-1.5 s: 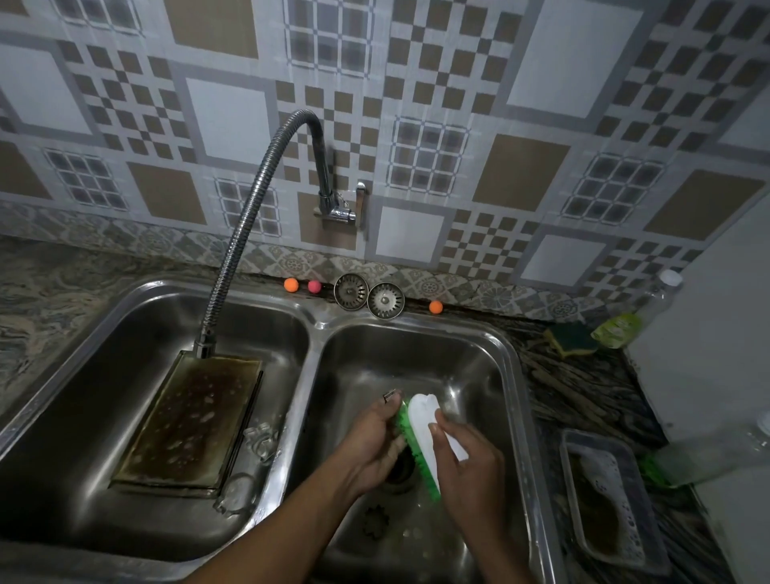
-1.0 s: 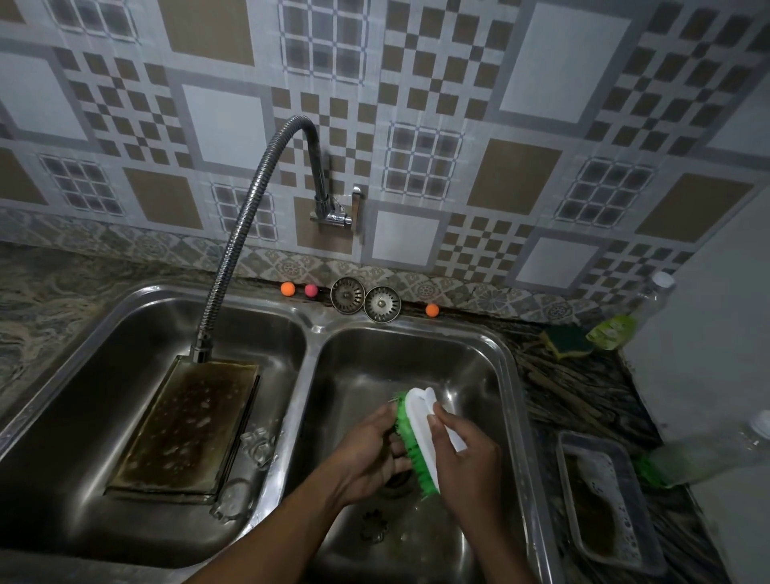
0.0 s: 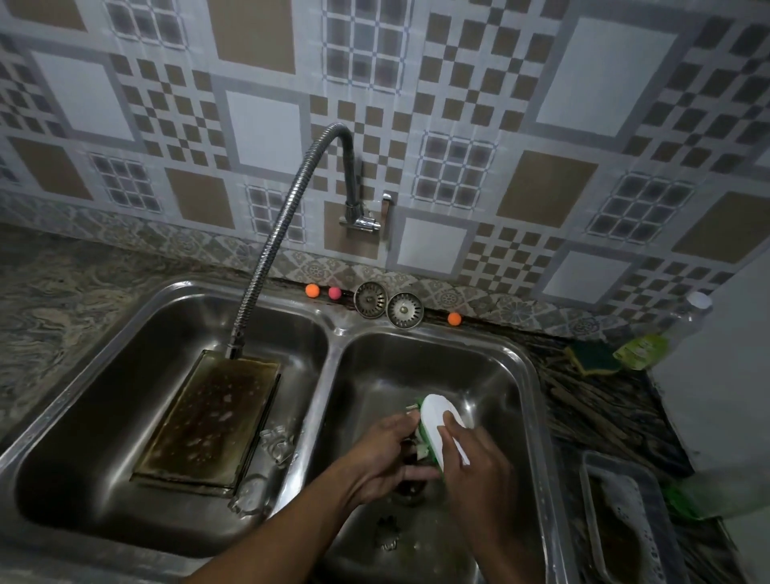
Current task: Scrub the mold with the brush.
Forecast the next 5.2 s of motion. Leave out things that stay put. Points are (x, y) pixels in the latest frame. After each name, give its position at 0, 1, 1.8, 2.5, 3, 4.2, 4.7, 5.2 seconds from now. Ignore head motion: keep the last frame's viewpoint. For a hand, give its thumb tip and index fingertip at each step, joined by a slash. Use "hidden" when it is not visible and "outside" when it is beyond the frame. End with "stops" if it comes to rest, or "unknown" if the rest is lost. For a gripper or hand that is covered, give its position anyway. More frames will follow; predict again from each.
white scrub brush with green bristles: (439, 427) (422, 421) (607, 509) (459, 443) (450, 439) (450, 448) (444, 456) (445, 431)
small scalloped metal cookie mold: (386, 532) (386, 532) (409, 481) (426, 441) (420, 427) (416, 434) (416, 423) (424, 435)
left hand: (419, 413)/(439, 419) (268, 406)/(255, 405) (388, 534)/(389, 519) (439, 458)/(449, 428) (429, 438)/(436, 416) (420, 449)/(412, 411) (421, 433)/(422, 414) (431, 433)/(437, 424)
right hand: (443, 435)/(441, 420) (430, 416)/(432, 399) (617, 502)/(622, 490) (468, 429)/(472, 419) (466, 419)/(467, 409) (461, 430)/(464, 413) (463, 435)/(463, 424) (455, 411)/(455, 400)

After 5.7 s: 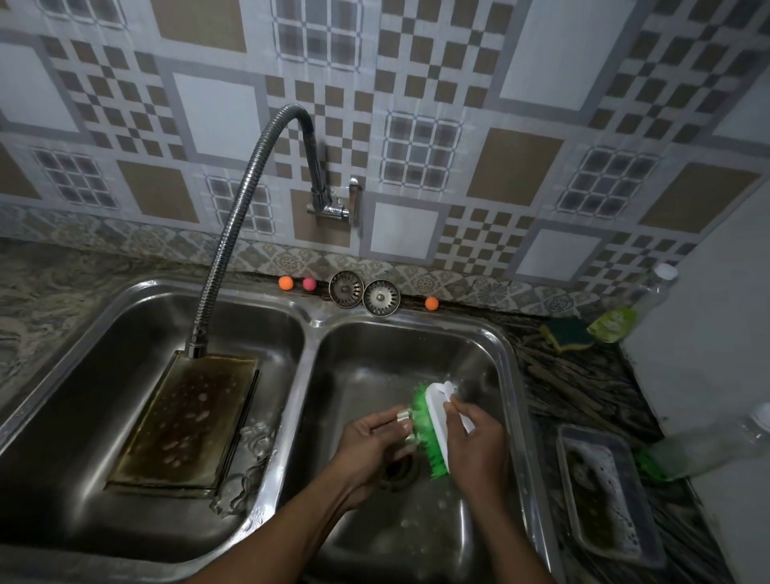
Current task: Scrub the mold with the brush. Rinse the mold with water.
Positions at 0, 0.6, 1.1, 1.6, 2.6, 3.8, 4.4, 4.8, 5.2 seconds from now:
white scrub brush with green bristles: (436, 424) (423, 430) (446, 442) (410, 441) (413, 414) (583, 553) outside stops
small scalloped metal cookie mold: (405, 425) (387, 428) (377, 386) (240, 449) hidden hidden hidden hidden hidden
chrome faucet lever: (354, 196) (354, 196) (354, 196) (354, 196) (354, 196) (354, 196) (354, 196) (335, 197) (324, 215)
left hand: (410, 426)/(413, 413) (404, 450)/(403, 422) (382, 399)/(382, 373) (260, 463)/(249, 456) (265, 435)/(256, 430) (423, 508)/(408, 485) (290, 459)/(282, 451) (251, 383)/(243, 379) (248, 365)/(242, 368)
right hand: (447, 404)/(450, 396) (432, 418)/(433, 402) (450, 423)/(451, 411) (403, 428)/(404, 411) (418, 436)/(419, 414) outside (371, 396)/(380, 385) (334, 230)/(348, 208) (327, 230)/(338, 231)

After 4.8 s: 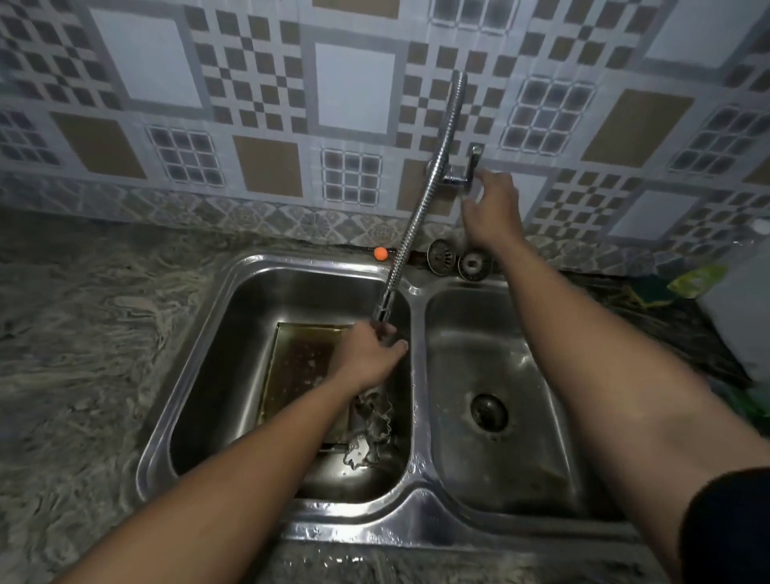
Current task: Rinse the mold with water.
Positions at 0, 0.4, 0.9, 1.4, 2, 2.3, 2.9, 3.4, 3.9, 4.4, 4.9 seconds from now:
bunch of small metal cookie molds: hidden hidden hidden hidden (342, 371) (361, 367) (351, 367) (346, 379) (360, 354) (358, 350) (377, 340)
chrome faucet lever: (474, 163) (471, 182) (454, 174) stops
left hand: (406, 340)/(394, 337) (397, 325)/(390, 328) (359, 378)/(358, 388) (375, 390)/(371, 391) (334, 365)/(345, 362) (365, 364)/(365, 354) (347, 347)/(365, 356) (350, 354)/(357, 370) (355, 358)/(352, 348) (357, 360)/(356, 345) (363, 343)/(364, 366)
right hand: (467, 195)/(476, 173) (458, 196)/(466, 196) (367, 341)/(360, 348) (348, 352)/(346, 370) (343, 373)/(340, 366) (364, 378)/(371, 359) (354, 359)/(354, 354) (342, 355)/(342, 353) (372, 344)/(363, 337) (361, 347)/(369, 344) (391, 339)/(390, 334)

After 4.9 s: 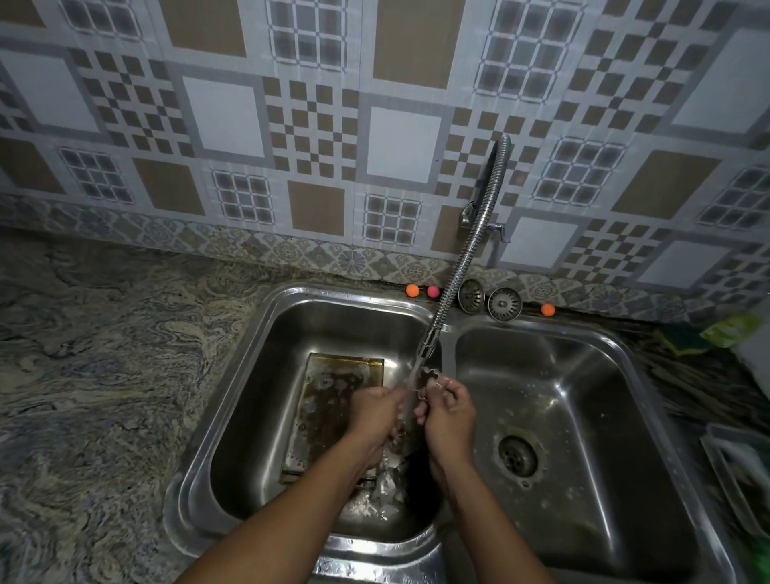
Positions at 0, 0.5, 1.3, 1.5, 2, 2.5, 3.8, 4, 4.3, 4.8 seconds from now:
bunch of small metal cookie molds: (421, 385) (403, 399) (409, 380) (405, 387) (412, 377) (409, 367) (463, 410) (506, 446) (518, 496) (510, 527)
left hand: (407, 387)/(408, 411) (395, 364)/(408, 384) (413, 390)/(403, 369) (403, 387)/(402, 374) (414, 375)/(410, 376) (413, 383)/(410, 372) (463, 393)/(478, 400) (502, 454)/(507, 460) (522, 481)/(504, 489) (518, 512)/(503, 507)
right hand: (435, 385)/(434, 380) (412, 387)/(399, 384) (413, 385)/(425, 369) (410, 391)/(410, 384) (420, 366)/(423, 382) (420, 366)/(413, 366) (455, 407)/(449, 409) (526, 436)/(513, 442) (543, 497)/(531, 493) (525, 519)/(521, 509)

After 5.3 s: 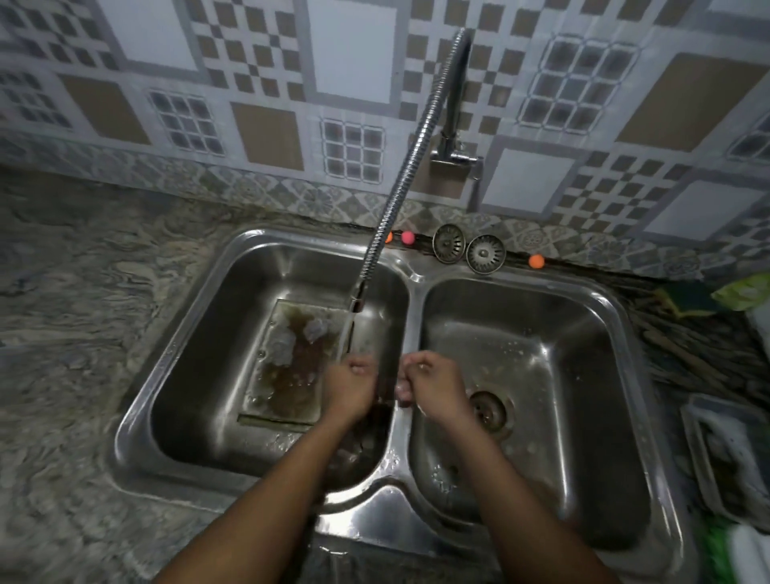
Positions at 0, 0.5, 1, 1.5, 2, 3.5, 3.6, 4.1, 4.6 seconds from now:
bunch of shiny metal cookie molds: hidden (341, 401) (326, 390) (326, 363) (316, 354) (337, 348) (338, 345) (327, 343) (331, 349)
left hand: (369, 365)/(376, 372) (343, 420)/(342, 424) (296, 379)/(308, 376) (326, 350)/(332, 357) (307, 337)/(315, 344) (326, 324)/(329, 319) (319, 315)/(327, 309) (326, 319)/(336, 338) (323, 320)/(327, 318)
right hand: (406, 363)/(400, 367) (345, 401)/(335, 412) (308, 385)/(311, 394) (323, 363)/(304, 378) (323, 355)/(322, 352) (313, 348)/(325, 340) (319, 341)/(313, 336) (316, 341)/(317, 339) (329, 331)/(317, 331)

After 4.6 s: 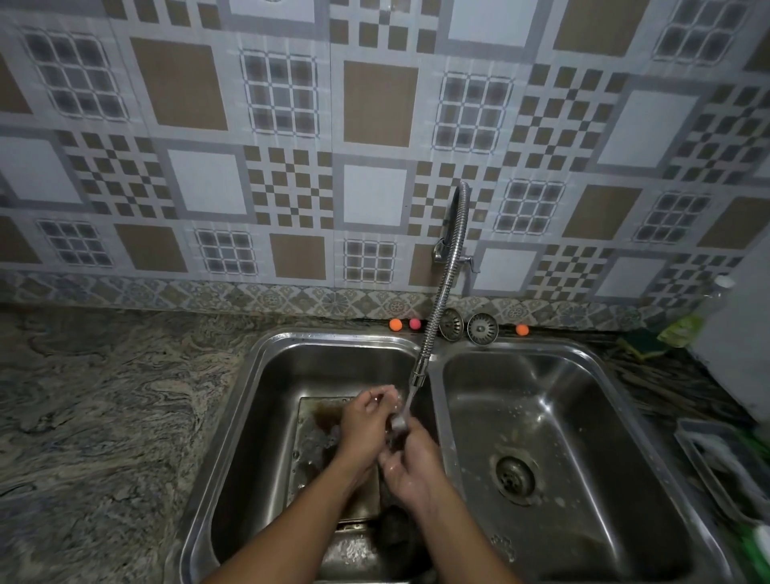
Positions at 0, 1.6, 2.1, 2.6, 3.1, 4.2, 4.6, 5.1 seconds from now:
bunch of shiny metal cookie molds: (397, 425) (555, 572) (543, 545) stops
shiny ring-shaped metal molds: hidden (414, 515) (406, 508) (398, 501) (386, 552) (389, 431) (392, 414) (388, 441)
left hand: (396, 396)/(397, 394) (551, 536)/(552, 544) (473, 434)/(483, 443) (403, 515)/(398, 524) (378, 541)/(393, 542) (389, 415)/(398, 415) (379, 394)/(399, 406) (381, 418)/(396, 432)
right hand: (397, 407)/(382, 410) (580, 564)/(584, 569) (510, 453)/(510, 469) (401, 493)/(395, 499) (388, 517)/(383, 520) (392, 429)/(391, 421) (402, 426)/(411, 411) (403, 421)/(401, 442)

